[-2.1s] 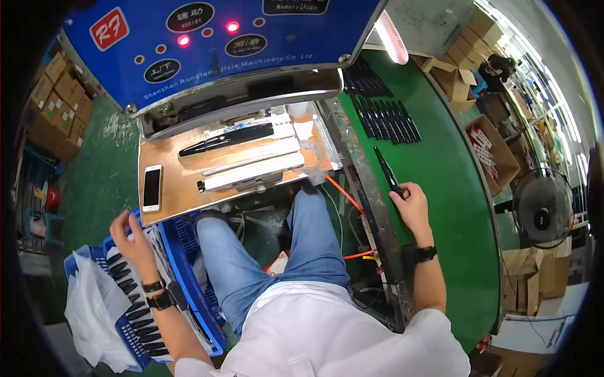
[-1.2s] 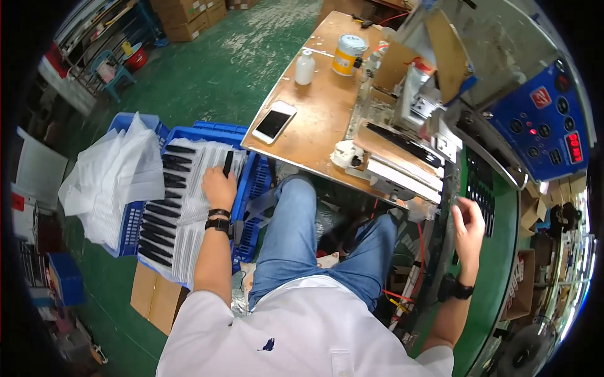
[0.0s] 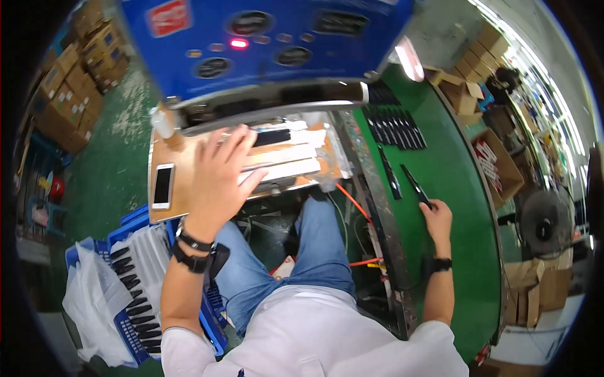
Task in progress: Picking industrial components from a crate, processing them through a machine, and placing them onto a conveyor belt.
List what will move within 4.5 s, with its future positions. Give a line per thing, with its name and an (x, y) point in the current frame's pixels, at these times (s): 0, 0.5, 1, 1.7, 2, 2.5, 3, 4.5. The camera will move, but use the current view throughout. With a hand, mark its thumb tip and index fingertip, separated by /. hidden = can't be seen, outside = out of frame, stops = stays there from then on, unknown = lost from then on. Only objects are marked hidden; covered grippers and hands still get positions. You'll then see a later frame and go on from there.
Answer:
long black plastic part: (417, 187) (399, 170) (393, 160) stops
long black plastic part: (253, 140) (252, 136) (252, 136) (258, 139) (262, 135) (420, 175) (407, 167) hidden
left hand: (261, 170)/(256, 143) (188, 269)/(178, 261) (222, 264)/(214, 253) (254, 266)/(220, 239) (253, 266)/(220, 240) (250, 265)/(220, 238) (247, 263)/(217, 239) (249, 181)/(246, 185)
right hand: (420, 203)/(427, 199) (405, 199)/(412, 188) (375, 188)/(375, 169) (293, 141)/(291, 124) (293, 145)/(294, 127) (423, 195)/(430, 190) (410, 194)/(416, 183) (423, 212)/(439, 208)

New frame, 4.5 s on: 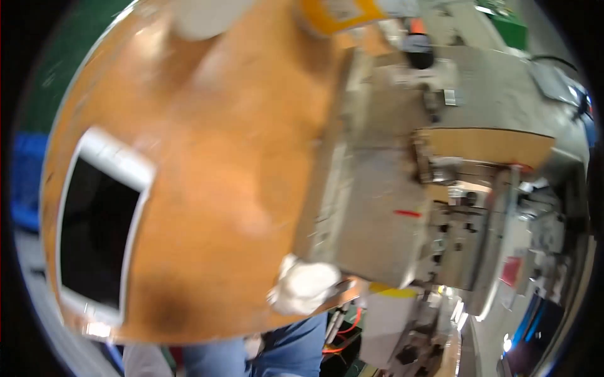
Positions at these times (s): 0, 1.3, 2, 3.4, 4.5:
left hand: (216, 156)/(207, 155) (232, 222)/(226, 220) (163, 249)/(158, 248) (408, 335)/(463, 313) outside
right hand: (392, 328)/(402, 329) (374, 339)/(386, 334) (363, 336)/(376, 336) (358, 335)/(369, 329) (401, 334)/(402, 339)

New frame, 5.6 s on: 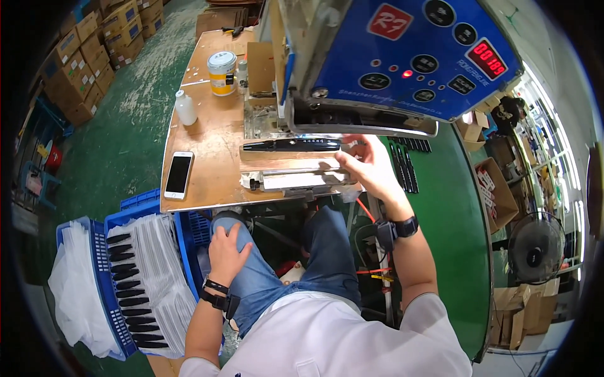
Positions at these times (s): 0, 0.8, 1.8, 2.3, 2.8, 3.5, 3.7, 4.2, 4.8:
long black plastic part: (293, 145) (436, 172) hidden hidden hidden (424, 163) stops
long black plastic part: hidden hidden hidden hidden (129, 298) (108, 245) (191, 182) (293, 145) (299, 144)
roll of clear tape: (348, 188) (348, 188) (353, 187) (355, 186) (349, 238) (335, 248) (332, 248) (352, 247) (369, 201)
left hand: (248, 247)/(239, 227) (247, 242)/(238, 223) (247, 250)/(241, 240) (137, 291)/(132, 291) (134, 297)/(115, 302) (118, 247)/(102, 239) (193, 188)/(188, 153) (309, 165)/(315, 131) (362, 251)/(348, 231)
right hand: (339, 153)/(344, 152) (429, 190)/(434, 190) (348, 192)/(351, 179) (358, 193)/(362, 186) (359, 249)/(363, 242) (337, 260)/(339, 253) (334, 258)/(336, 252) (355, 265)/(355, 256) (362, 229)/(357, 208)

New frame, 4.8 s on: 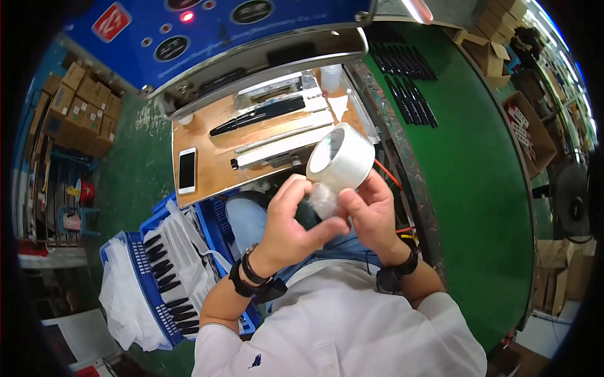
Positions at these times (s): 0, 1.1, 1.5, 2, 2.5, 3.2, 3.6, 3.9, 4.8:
roll of clear tape: (341, 158) (342, 197) (336, 198) (386, 86) (347, 94) (355, 89) stops
left hand: (342, 218)/(328, 195) (291, 211)/(286, 197) (286, 200)/(293, 190) (241, 142)/(231, 142) (229, 116)/(216, 113) (239, 108)/(228, 117) (241, 105)/(229, 120) (242, 106)/(231, 120) (240, 106)/(229, 114)
right hand: (344, 191)/(339, 168) (358, 194)/(350, 177) (351, 212)/(352, 177) (376, 95)/(369, 81) (351, 85)/(342, 82) (358, 83)/(352, 79) stops

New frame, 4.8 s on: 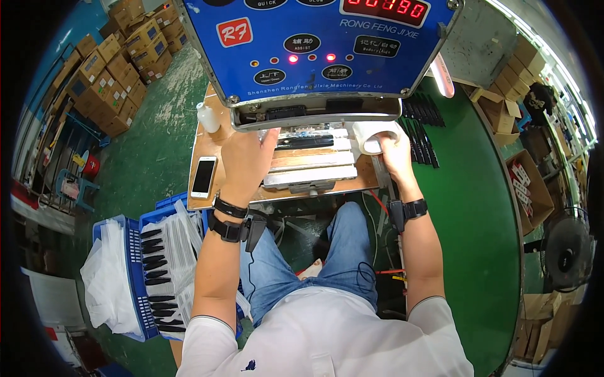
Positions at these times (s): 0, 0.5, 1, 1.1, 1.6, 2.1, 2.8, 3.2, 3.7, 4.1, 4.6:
roll of clear tape: (376, 137) (373, 139) (370, 136) (383, 137) (390, 186) (387, 215) (377, 233) (350, 241) (334, 254) (343, 226) (367, 177)
left hand: (278, 129)/(265, 134) (278, 129)/(262, 141) (277, 129)/(261, 136) (273, 134)/(260, 133) (255, 196)/(251, 195) (262, 207)/(249, 211) (275, 214)/(270, 212) (280, 219)/(260, 217) (320, 258)/(311, 246) (323, 259)/(316, 242) (222, 274)/(217, 266)
right hand: (379, 132)/(377, 126) (377, 136)/(374, 128) (380, 137)/(375, 127) (386, 139)/(380, 130) (391, 168)/(381, 161) (392, 194)/(383, 187) (383, 209)/(384, 199) (349, 242)/(368, 223) (339, 265)/(346, 248) (355, 235)/(352, 231) (379, 177)/(374, 166)

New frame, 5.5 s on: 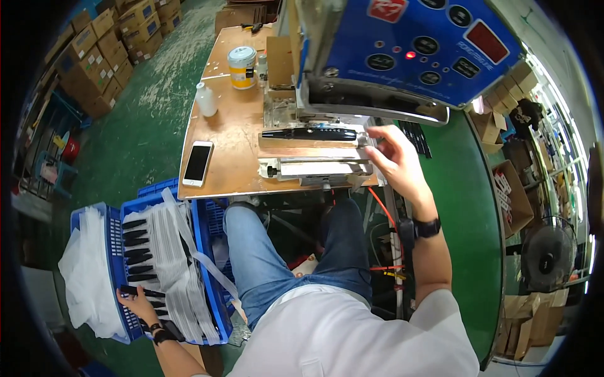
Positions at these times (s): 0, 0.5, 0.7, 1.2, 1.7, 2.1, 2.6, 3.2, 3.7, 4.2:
long black plastic part: (310, 134) (331, 128) (412, 145) (444, 165) hidden hidden hidden hidden hidden hidden
long black plastic part: (140, 292) (185, 179) (289, 138) (315, 129) (315, 129) (315, 129) (315, 129) (309, 134) (393, 140) (447, 159)
long black plastic part: hidden hidden hidden hidden hidden hidden (168, 323) (135, 321) (262, 144) (313, 134)
left hand: (137, 285)/(122, 287) (191, 187)/(176, 162) (283, 146)/(289, 122) (288, 170)/(296, 140) (139, 287)/(132, 289) (148, 318)/(140, 324) (160, 323)/(162, 330) (130, 317)/(131, 314) (253, 158)/(253, 132) (320, 151)/(323, 126)
right hand: (370, 149)/(370, 135) (365, 144)/(368, 128) (420, 163)/(424, 152) (444, 179)/(446, 181) (446, 152)/(449, 143) (422, 163)/(418, 155) (400, 158)/(394, 150) (349, 142)/(348, 125) (416, 161)/(418, 152) (449, 175)/(451, 177)

